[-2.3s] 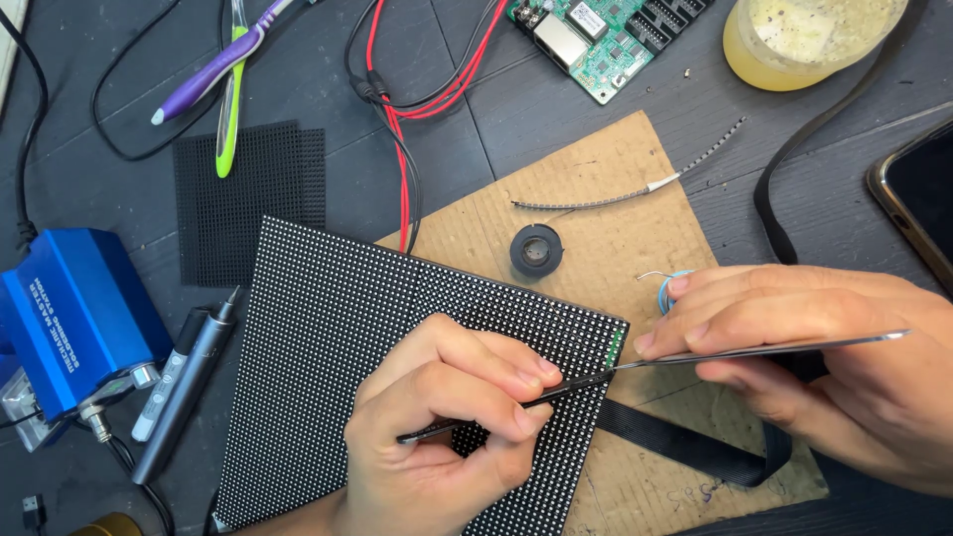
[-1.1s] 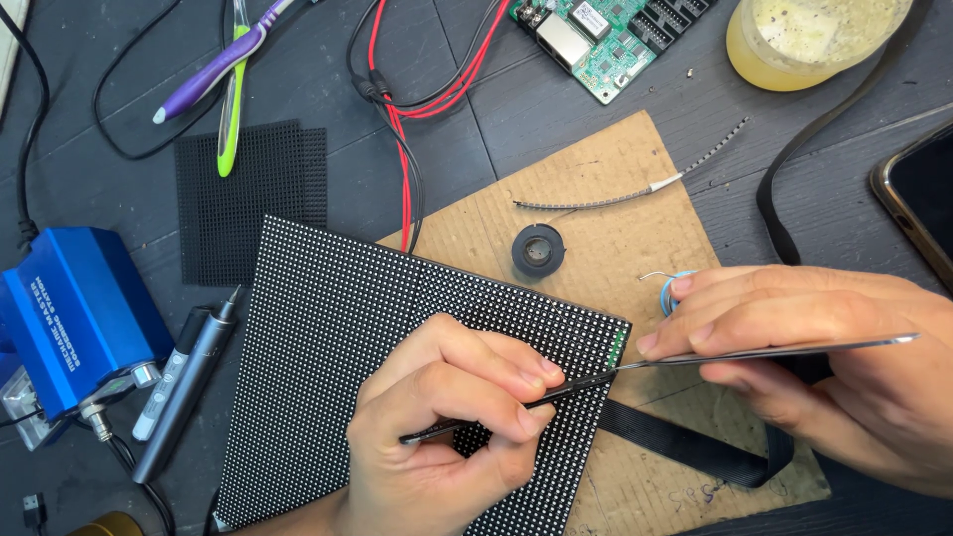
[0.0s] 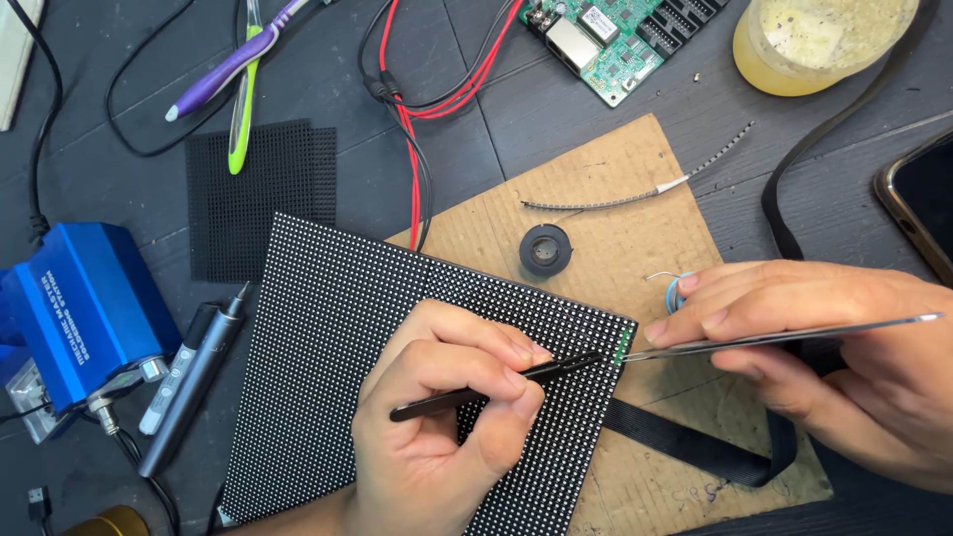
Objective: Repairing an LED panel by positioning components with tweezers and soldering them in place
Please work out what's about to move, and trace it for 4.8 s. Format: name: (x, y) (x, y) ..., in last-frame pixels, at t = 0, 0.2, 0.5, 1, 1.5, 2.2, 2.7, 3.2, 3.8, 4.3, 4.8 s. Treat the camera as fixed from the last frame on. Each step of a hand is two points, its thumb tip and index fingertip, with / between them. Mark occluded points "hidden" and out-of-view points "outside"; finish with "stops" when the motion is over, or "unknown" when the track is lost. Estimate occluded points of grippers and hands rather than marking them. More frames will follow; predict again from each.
black tweezers: (496, 386) (495, 384) (496, 383) (495, 384) (487, 387) (538, 535) (544, 496) (645, 325) (735, 328) (812, 324) (753, 324)
silver perforated tweezers: (777, 337) (775, 335) (772, 330) (767, 330) (774, 339) outside (697, 535) (493, 449) (467, 453) (451, 444) (505, 476)
left hand: (532, 382)/(510, 391) (533, 383)/(511, 390) (533, 381)/(512, 388) (530, 383)/(514, 389) (521, 393)/(496, 377) outside outside/(563, 522) (521, 489)/(523, 460) (535, 469)/(548, 429) (501, 445)/(549, 383) (556, 481)/(558, 448)
right hand: (734, 359)/(709, 330) (734, 363)/(708, 327) (729, 357)/(700, 326) (724, 358)/(693, 322) (732, 374)/(709, 336) outside/(619, 522) outside/(628, 518) (720, 374)/(687, 363) (734, 368)/(704, 306) (743, 372)/(744, 322) (684, 386)/(653, 343)

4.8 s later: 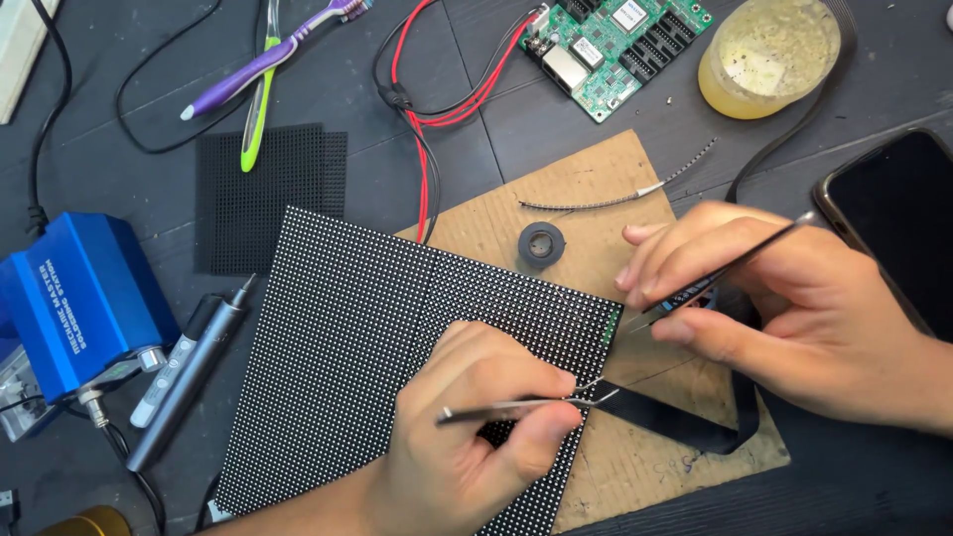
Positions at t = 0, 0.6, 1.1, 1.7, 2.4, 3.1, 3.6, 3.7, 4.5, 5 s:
black tweezers: (715, 277) (662, 275) (648, 291) (635, 289) (636, 286) (644, 277) (649, 275) stops
silver perforated tweezers: (521, 405) (524, 408) (530, 402) (532, 400) (535, 399) (539, 395) (549, 403) (554, 415) (577, 436) (574, 432)
left hand: (564, 405)/(564, 382) (548, 401)/(574, 387) (554, 399)/(580, 385) (558, 401)/(582, 384) (561, 400)/(584, 378) (572, 400)/(589, 375) (589, 415)/(596, 379) (601, 433)/(603, 388) (600, 420)/(609, 394) (597, 419)/(608, 380)
right hand: (664, 330)/(640, 296) (637, 335)/(619, 301) (633, 341)/(622, 314) (629, 341)/(623, 315) (629, 338)/(622, 314) (635, 334)/(627, 312) (636, 331)/(632, 309) (640, 331)/(632, 309) (640, 331)/(638, 308) (641, 330)/(639, 304)

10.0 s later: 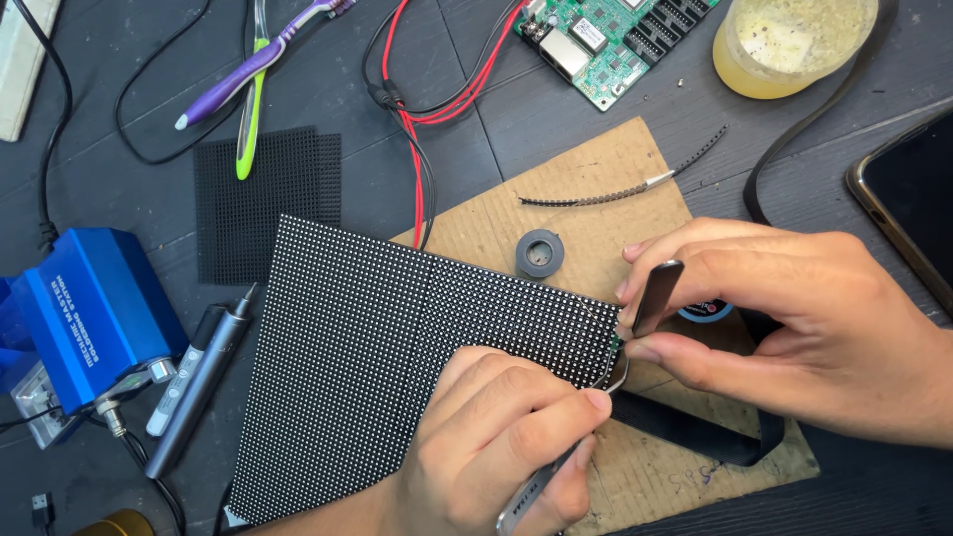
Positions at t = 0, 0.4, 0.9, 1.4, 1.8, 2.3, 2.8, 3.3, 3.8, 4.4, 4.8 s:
black tweezers: (652, 302) (650, 306) (653, 303) (653, 301) (661, 290) (723, 252) (725, 290) (701, 313) (701, 308) stops
silver perforated tweezers: (558, 459) (558, 459) (556, 466) (531, 452) (506, 432) (511, 414) (515, 410) (518, 409) stops
left hand: (581, 436)/(599, 403) (581, 433)/(599, 403) (583, 442)/(600, 409) (560, 449)/(567, 408) (526, 417)/(557, 388) (537, 399)/(542, 383) (534, 400)/(551, 381) (536, 397)/(553, 379) stops
right hand: (648, 353)/(645, 334) (646, 353)/(646, 334) (649, 354)/(649, 332) (650, 352)/(641, 328) (648, 352)/(640, 315) (662, 333)/(671, 309) (661, 354)/(650, 324) (640, 362)/(634, 330) (635, 357)/(629, 328) (637, 353)/(629, 329) (639, 350)/(631, 326)

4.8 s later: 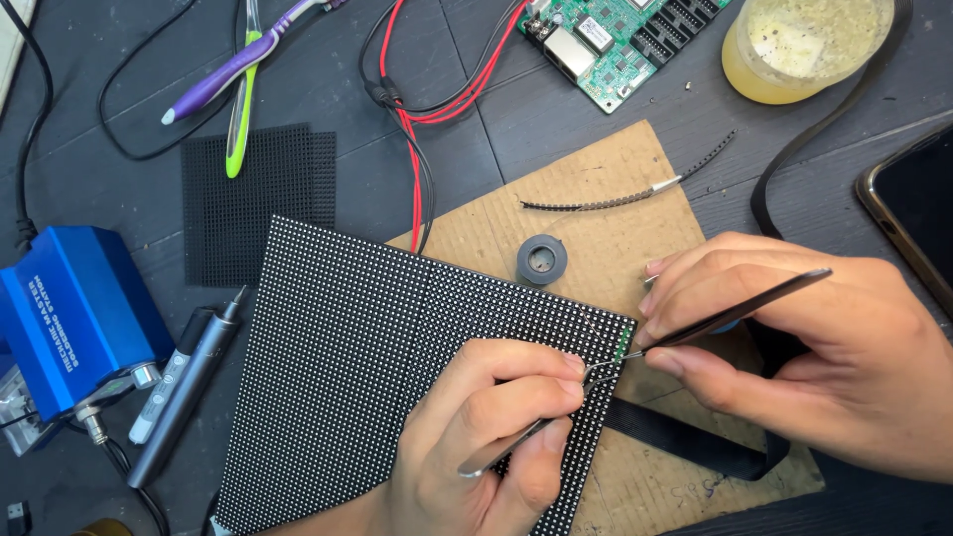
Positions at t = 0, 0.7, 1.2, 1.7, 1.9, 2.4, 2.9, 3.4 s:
black tweezers: (727, 314) (727, 314) (727, 315) (735, 306) (763, 298) (787, 314) (818, 354) (938, 501)
silver perforated tweezers: (538, 423) (538, 423) (536, 424) (535, 423) (531, 422) (484, 360) (534, 230) (580, 165)
left hand: (553, 415)/(572, 390) (553, 415)/(572, 390) (553, 412)/(572, 394) (553, 413)/(572, 395) (545, 415)/(564, 391) (488, 449)/(526, 386) (564, 382)/(550, 351) (574, 259)/(590, 244)
right hand: (656, 363)/(648, 338) (656, 363)/(648, 338) (656, 366)/(648, 341) (659, 363)/(650, 332) (675, 360)/(672, 322) (791, 335)/(782, 281) (829, 370)/(798, 310) (835, 484)/(823, 392)

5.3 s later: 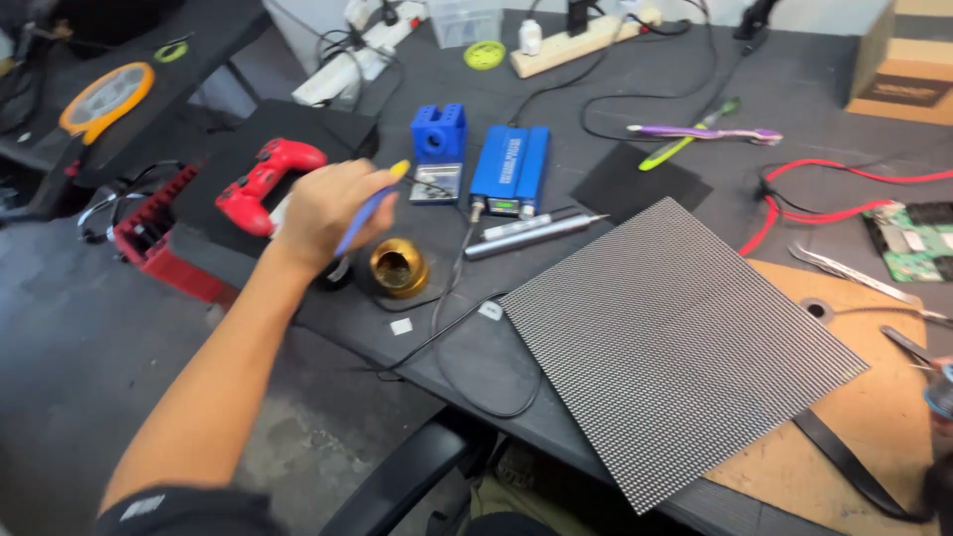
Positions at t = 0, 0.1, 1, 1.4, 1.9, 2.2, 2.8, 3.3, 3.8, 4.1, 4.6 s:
blue and yellow soldering iron: (380, 198) (353, 221) (847, 383) (853, 387) (749, 334) (688, 321) (680, 351) (684, 355) stops
blue solder wire spool: hidden outside outside outside outside (942, 372) (914, 366) (899, 368) stops
left hand: (389, 192)/(394, 178) (377, 223)/(382, 206) outside/(937, 352) outside/(928, 365) (899, 299)/(912, 294) (823, 259)/(823, 261) (818, 279)/(811, 268) (821, 282)/(811, 276) stops

